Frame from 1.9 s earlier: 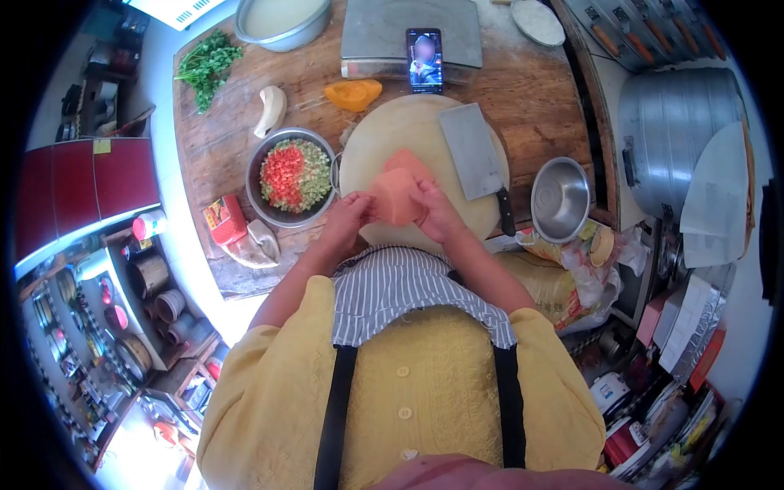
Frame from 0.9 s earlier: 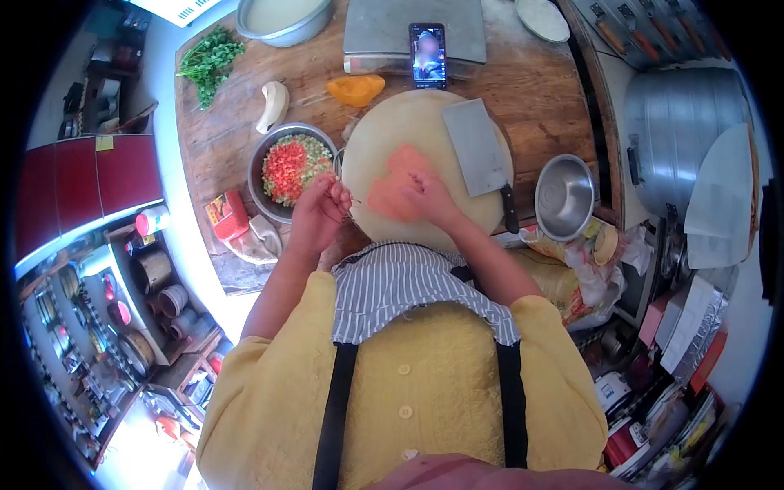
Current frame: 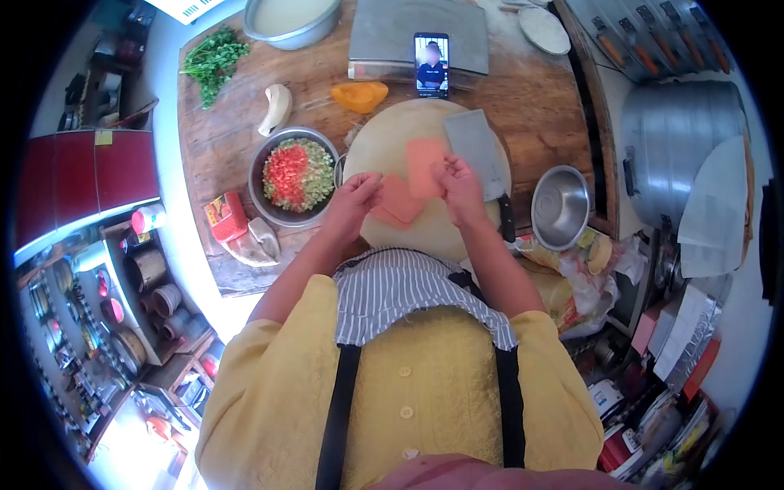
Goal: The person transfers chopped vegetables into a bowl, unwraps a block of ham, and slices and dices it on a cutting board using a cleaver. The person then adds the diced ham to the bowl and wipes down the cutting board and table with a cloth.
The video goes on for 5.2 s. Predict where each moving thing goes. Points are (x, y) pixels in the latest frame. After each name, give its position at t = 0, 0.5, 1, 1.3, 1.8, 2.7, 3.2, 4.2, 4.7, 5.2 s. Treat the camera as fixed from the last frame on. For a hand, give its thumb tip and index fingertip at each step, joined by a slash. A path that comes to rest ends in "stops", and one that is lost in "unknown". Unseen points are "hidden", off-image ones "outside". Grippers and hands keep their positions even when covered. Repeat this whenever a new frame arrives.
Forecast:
pink ham slice: (425, 167) (408, 184) (404, 188) (401, 190) (397, 193) (401, 206) (434, 192) (388, 194) stops
thin strip of clear plastic wrapper: hidden hidden hidden hidden hidden (395, 197) (363, 218) (341, 399) hidden hidden
left hand: (374, 177)/(379, 177) (384, 186)/(391, 188) (381, 190)/(389, 192) (380, 191)/(386, 193) (378, 193)/(382, 197) (401, 217)/(407, 216) (348, 216)/(355, 214) (341, 396)/(342, 395) (363, 396)/(364, 394) (351, 393)/(354, 391)
right hand: (436, 166)/(439, 153) (419, 180)/(421, 166) (412, 187)/(420, 170) (410, 189)/(418, 171) (406, 193)/(414, 174) (425, 196)/(396, 190) (446, 190)/(435, 184) (417, 262)/(416, 252) (378, 325)/(375, 312) (412, 313)/(413, 303)

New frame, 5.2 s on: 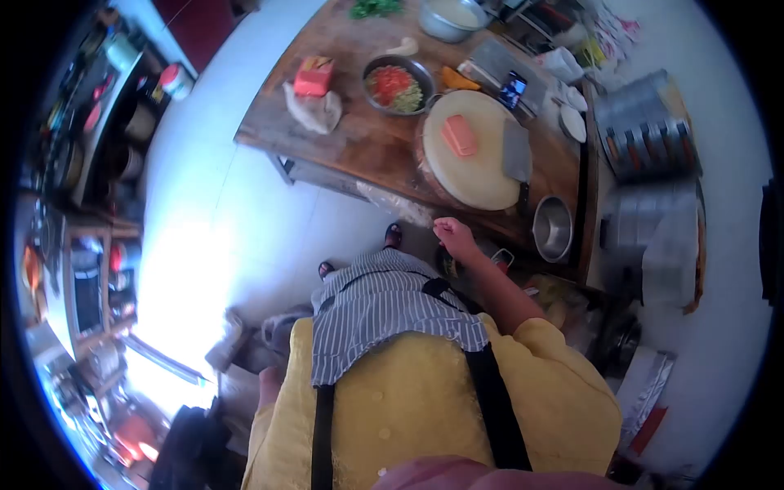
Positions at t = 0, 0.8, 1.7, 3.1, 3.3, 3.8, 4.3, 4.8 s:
steel cleaver with black handle: (517, 157) (511, 158) (513, 160) (470, 130) (467, 128) (464, 117) (468, 119) (458, 115)
left hand: (269, 349)/(271, 349) (454, 126)/(449, 114) (456, 133)/(446, 126) (459, 153)/(460, 118) (456, 149)/(459, 115) (462, 151)/(460, 118) (464, 137)/(464, 132) (466, 138)/(467, 127)
right hand: (435, 227)/(435, 224) (519, 198)/(524, 199) (514, 195)/(516, 200) (490, 143)/(487, 138) (488, 140)/(485, 135) (488, 135)/(487, 133) (494, 132)/(488, 127) (494, 143)/(486, 130)

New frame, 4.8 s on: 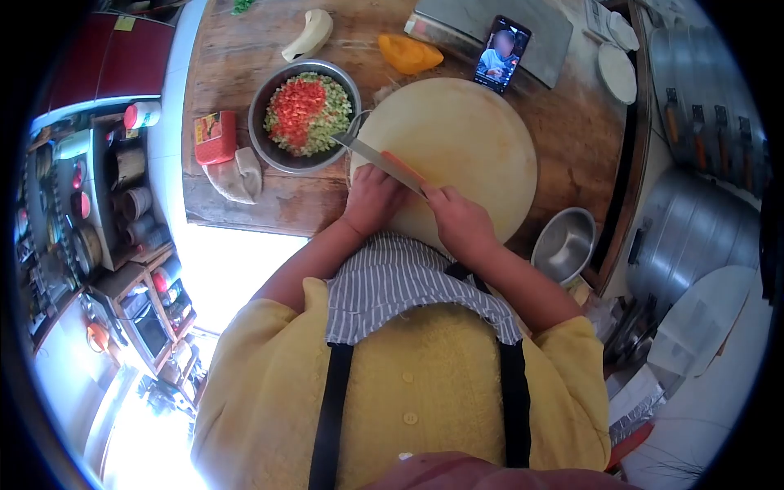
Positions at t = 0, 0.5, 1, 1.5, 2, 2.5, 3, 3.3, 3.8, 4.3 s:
left hand: (407, 192)/(407, 174) (405, 191)/(406, 171) (404, 191)/(404, 172) (404, 191)/(400, 180) (402, 193)/(400, 180) (398, 193)/(398, 182) (393, 196)/(396, 184) (393, 197)/(394, 185) (390, 201)/(391, 188) (387, 201)/(389, 189)
right hand: (442, 211)/(430, 189) (441, 210)/(429, 186) (443, 209)/(430, 189) (436, 195)/(432, 180) (433, 195)/(428, 184) (430, 197)/(426, 188) (425, 190)/(424, 180) (425, 201)/(423, 191) stops

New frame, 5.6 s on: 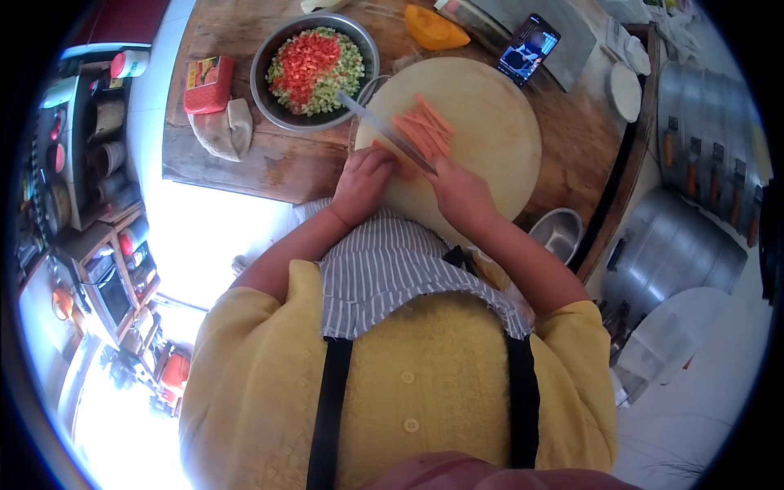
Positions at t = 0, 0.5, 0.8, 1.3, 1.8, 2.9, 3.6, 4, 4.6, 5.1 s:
pink ham slice: (415, 140) (416, 138) (415, 138) (415, 139) (418, 137) (417, 138) (423, 136) (424, 131) (422, 147) (435, 136)
steel cleaver with black handle: (388, 134) (384, 131) (380, 145) (380, 143) (388, 137) (374, 147) (396, 127) (406, 114) (392, 165) (411, 174)
left hand: (386, 178)/(396, 164) (386, 177)/(394, 164) (386, 177)/(396, 166) (385, 178)/(394, 168) (384, 177)/(393, 168) (382, 179)/(392, 167) (386, 177)/(396, 163) (404, 186)/(420, 173) (448, 133)/(453, 116) (432, 156)/(427, 134)
right hand: (431, 178)/(433, 171) (425, 178)/(429, 171) (424, 185)/(428, 177) (426, 187)/(431, 181) (428, 183)/(434, 176) (424, 190)/(426, 183) (431, 179)/(436, 172) (443, 173)/(447, 167) (437, 203)/(433, 192) (459, 168)/(457, 163)

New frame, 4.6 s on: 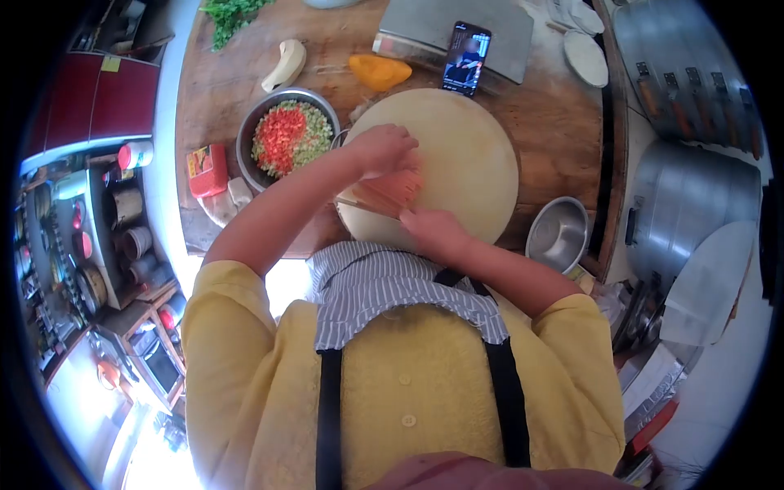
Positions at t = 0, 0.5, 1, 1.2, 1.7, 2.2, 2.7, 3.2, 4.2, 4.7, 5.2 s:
steel cleaver with black handle: (368, 207) (381, 211) (388, 223) (393, 200) (413, 152) (400, 129) (387, 147) (383, 141) (384, 137) (377, 134) (375, 143)
left hand: (410, 164)/(412, 147) (399, 190)/(391, 172) (388, 178)/(379, 152) (387, 191)/(383, 152) (399, 203)/(387, 160) (386, 190)/(373, 155) (396, 189)/(387, 159) (386, 204)/(375, 169) (394, 192)/(382, 162) (395, 187)/(387, 160) (395, 183)/(390, 171)
right hand: (416, 230)/(410, 221) (422, 194)/(420, 190) (441, 210)/(424, 205) (455, 203)/(446, 191) (440, 183)/(435, 170) (435, 176)/(432, 164) (417, 180)/(413, 168) (418, 177)/(415, 165) (418, 173)/(417, 163) (415, 173)/(413, 160) (420, 175)/(410, 160)

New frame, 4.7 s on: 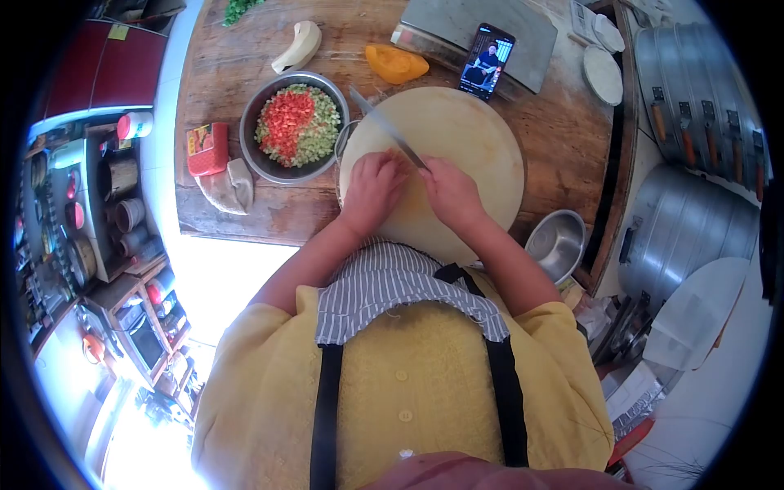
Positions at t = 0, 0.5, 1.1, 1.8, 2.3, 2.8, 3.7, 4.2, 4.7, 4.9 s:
steel cleaver with black handle: (390, 130) (387, 138) (386, 143) (382, 124) (381, 144) (377, 148) (377, 152) (372, 141) stops
left hand: (401, 185)/(397, 157) (402, 181)/(398, 168) (399, 179)/(398, 169) (401, 181)/(398, 170) (401, 186)/(400, 171) (398, 187)/(394, 174) (396, 189)/(396, 178) (383, 185)/(376, 168) (371, 180)/(370, 166) (384, 189)/(384, 169)
right hand: (425, 174)/(423, 160) (429, 177)/(421, 160) (424, 174)/(416, 163) (422, 171)/(417, 159) (418, 177)/(414, 165) (420, 184)/(412, 171) stops

